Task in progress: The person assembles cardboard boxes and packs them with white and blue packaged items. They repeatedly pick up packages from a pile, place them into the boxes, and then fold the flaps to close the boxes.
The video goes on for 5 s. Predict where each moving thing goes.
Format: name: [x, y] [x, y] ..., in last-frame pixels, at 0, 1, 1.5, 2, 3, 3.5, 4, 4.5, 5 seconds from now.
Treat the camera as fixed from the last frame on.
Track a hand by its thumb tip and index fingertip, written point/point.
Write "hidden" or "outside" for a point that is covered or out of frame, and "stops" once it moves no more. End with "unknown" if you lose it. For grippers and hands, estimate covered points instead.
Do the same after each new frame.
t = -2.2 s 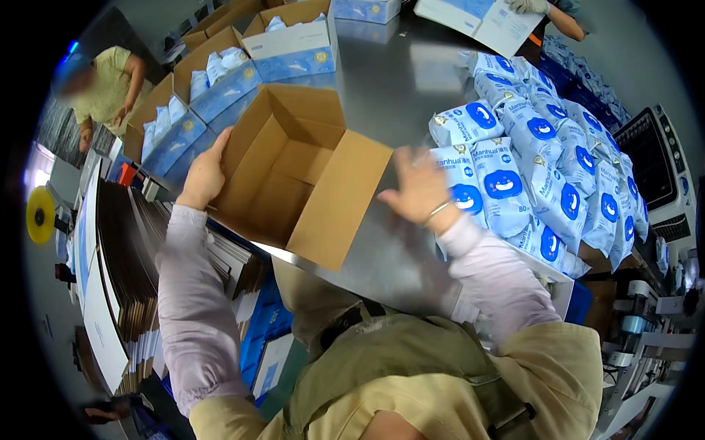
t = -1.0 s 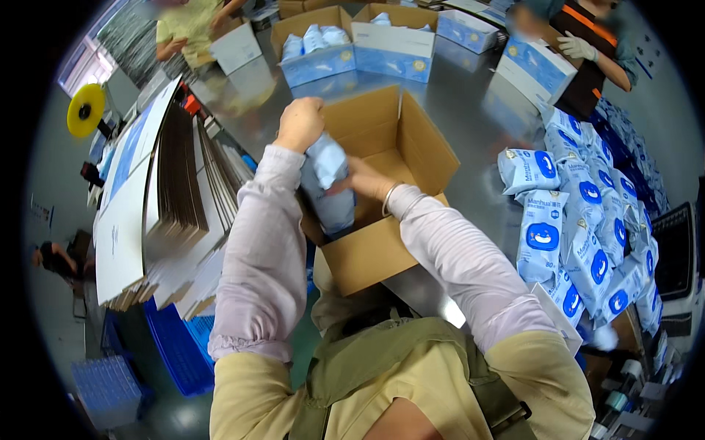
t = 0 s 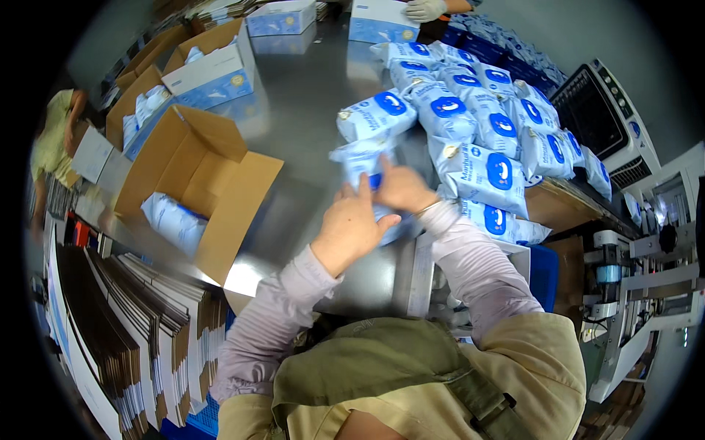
white and blue cardboard box: [196, 192] [196, 192] [196, 192] [196, 192] [268, 225] [247, 247] [247, 247] [276, 232] [251, 240]
blue and white wipes pack: [370, 176] [131, 176] [189, 176] [201, 184] [263, 218] stops
blue and white wipes pack: hidden [177, 117] [226, 149] [304, 194] stops
left hand: [391, 219]/[363, 176] [138, 164]/[138, 154] [188, 177]/[165, 172] [176, 149]/[172, 171] [256, 161]/[236, 165] [198, 250]/[177, 226] [309, 259]/[275, 212] [290, 317]/[262, 275] [274, 323]/[277, 295]
right hand: [371, 197]/[388, 160] [178, 139]/[185, 81] [226, 152]/[235, 151] [331, 231]/[308, 203] [499, 241]/[497, 237] [299, 240]/[277, 207] [473, 281]/[467, 256] [487, 256]/[487, 254] [368, 207]/[356, 176]

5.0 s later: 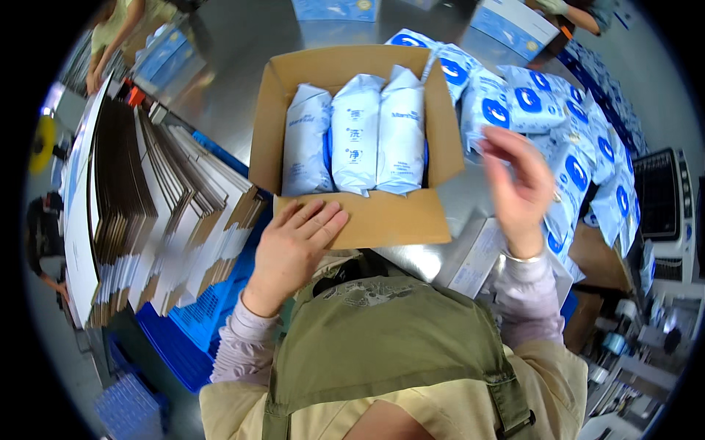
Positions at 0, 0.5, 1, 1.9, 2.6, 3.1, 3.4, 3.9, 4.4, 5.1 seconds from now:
white and blue cardboard box: [352, 143] [255, 101] [158, 63] stops
white and blue cardboard box: hidden hidden [113, 145] [308, 128] [316, 112] [325, 127] [294, 111] [310, 132] [287, 85] [261, 90]
blue and white wipes pack: hidden hidden hidden hidden [478, 106] [478, 106] [461, 102] [336, 54] [254, 117] [254, 117]
blue and white wipes pack: hidden hidden hidden hidden [442, 58] [442, 58] [442, 58] [442, 58] [442, 58] [405, 116]
blue and white wipes pack: hidden hidden hidden hidden hidden hidden hidden hidden [470, 116] [456, 116]
left hand: [325, 242]/[344, 213] [104, 274]/[65, 253] unknown
right hand: [485, 161]/[491, 127] [300, 140]/[317, 91] outside [309, 65]/[316, 12] [448, 122]/[438, 104] [406, 126]/[424, 117] [447, 111]/[480, 94] [390, 71]/[382, 72] [493, 118]/[472, 79] [469, 129]/[468, 102]

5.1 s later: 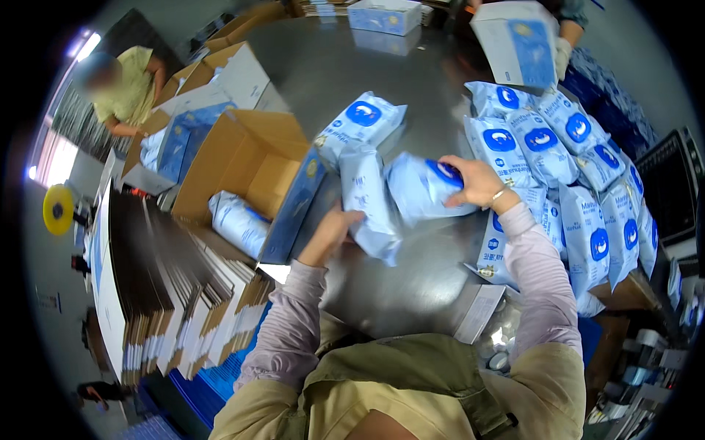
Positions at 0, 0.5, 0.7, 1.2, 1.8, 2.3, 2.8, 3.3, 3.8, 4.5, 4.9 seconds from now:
white and blue cardboard box: [248, 187] [248, 187] [248, 187] [291, 206] [309, 219] [309, 219] [309, 219] [309, 219] [309, 219] [309, 219] [282, 173]
blue and white wipes pack: [369, 203] [247, 159] [170, 171] [264, 196] [312, 222] [306, 212] [312, 211] stops
blue and white wipes pack: [427, 187] [384, 78] [232, 99] [351, 218] stops
left hand: [363, 212]/[359, 196] [322, 187]/[258, 147] [224, 168]/[197, 163] [309, 202]/[276, 154] [308, 172]/[301, 173] [306, 163]/[301, 161] [428, 324]/[449, 317] [511, 352]/[509, 350] [504, 361]/[504, 333] [287, 308]/[283, 281] [177, 281]/[137, 255]
right hand: [445, 197]/[443, 165] [378, 176]/[398, 100] [251, 151]/[257, 71] [346, 245]/[350, 224] [501, 348]/[504, 328] [533, 329]/[532, 330] [552, 288]/[545, 290] [569, 310]/[559, 316] [575, 301]/[569, 301] [373, 227]/[354, 197] [288, 248]/[305, 203]

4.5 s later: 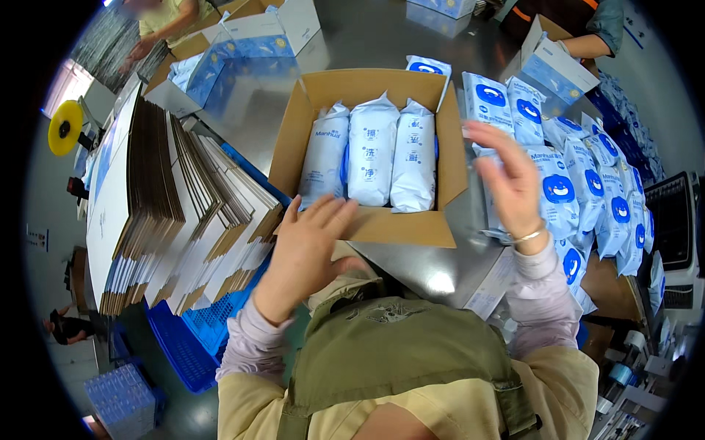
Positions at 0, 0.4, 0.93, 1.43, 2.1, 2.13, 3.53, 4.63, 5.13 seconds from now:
white and blue cardboard box: [369, 156] [334, 110] [240, 52] stops
white and blue cardboard box: hidden hidden [69, 161] [349, 141] [411, 178] [421, 175] [376, 158] [343, 146] [387, 132]
blue and white wipes pack: [428, 73] [428, 73] [428, 73] [428, 73] [428, 73] [428, 73] [439, 96] [369, 131] [411, 115]
left hand: [345, 241]/[352, 208] [214, 191]/[177, 143] unknown
right hand: [479, 164]/[471, 132] [336, 185]/[372, 140] [393, 41]/[401, 10] [470, 87]/[477, 50] [476, 250]/[485, 172] [483, 247]/[494, 173] [346, 204]/[345, 201] [382, 212]/[376, 197] [532, 201]/[547, 180]

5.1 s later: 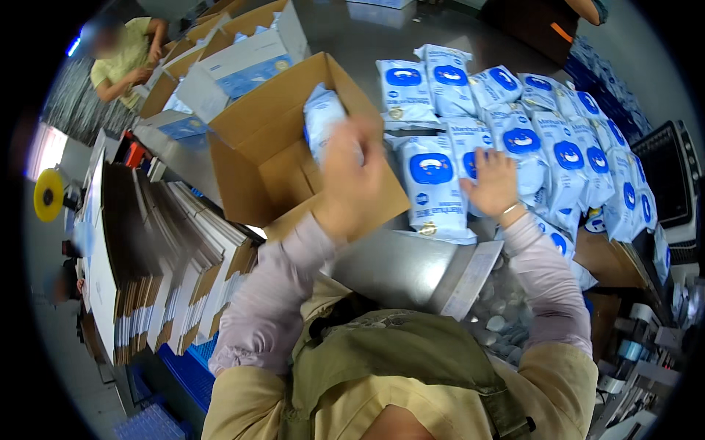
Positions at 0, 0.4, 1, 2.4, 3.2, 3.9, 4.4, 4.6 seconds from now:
blue and white wipes pack: [433, 185] [396, 180] [366, 262] [244, 134] [244, 184] stops
blue and white wipes pack: [471, 159] [457, 200] [472, 199] [231, 175] stops
left hand: [391, 164]/[370, 136] [413, 236]/[410, 192] [349, 297]/[325, 246] [276, 156]/[257, 135] [344, 229]/[328, 184] [265, 164]/[254, 147] [262, 173]/[246, 153] [303, 193]/[293, 165]
right hand: [469, 178]/[482, 151] [446, 221]/[467, 181] [491, 203]/[480, 181] [475, 273]/[475, 260] [536, 284]/[538, 283] [327, 158]/[322, 132] [354, 157]/[364, 154] [515, 267]/[515, 259]

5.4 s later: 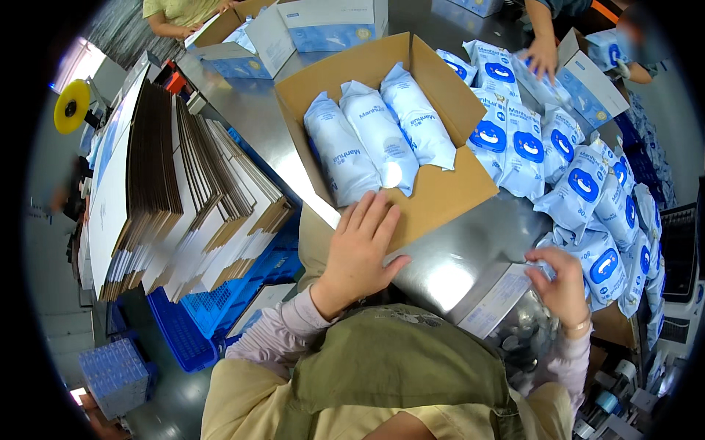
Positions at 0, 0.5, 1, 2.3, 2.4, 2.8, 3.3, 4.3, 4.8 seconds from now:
white and blue cardboard box: [383, 137] [383, 137] [370, 123] [217, 58] stops
white and blue cardboard box: hidden hidden [114, 168] [99, 201] [75, 222] [347, 118] [336, 154] [382, 165] [361, 156]
left hand: [401, 246]/[396, 200] [490, 296]/[492, 278] [425, 173]/[426, 153] [135, 235]/[124, 229] [64, 269]/[61, 271] [62, 214]/[78, 207] [150, 228]/[165, 219] [259, 190]/[273, 169] [321, 252]/[337, 235]
right hand: [531, 272]/[532, 258] [504, 273]/[488, 254] [530, 362]/[535, 349] [494, 247]/[485, 230] [498, 235]/[492, 211] [606, 96]/[580, 74] [528, 69]/[509, 68] [454, 248]/[481, 187] [503, 138]/[520, 129]

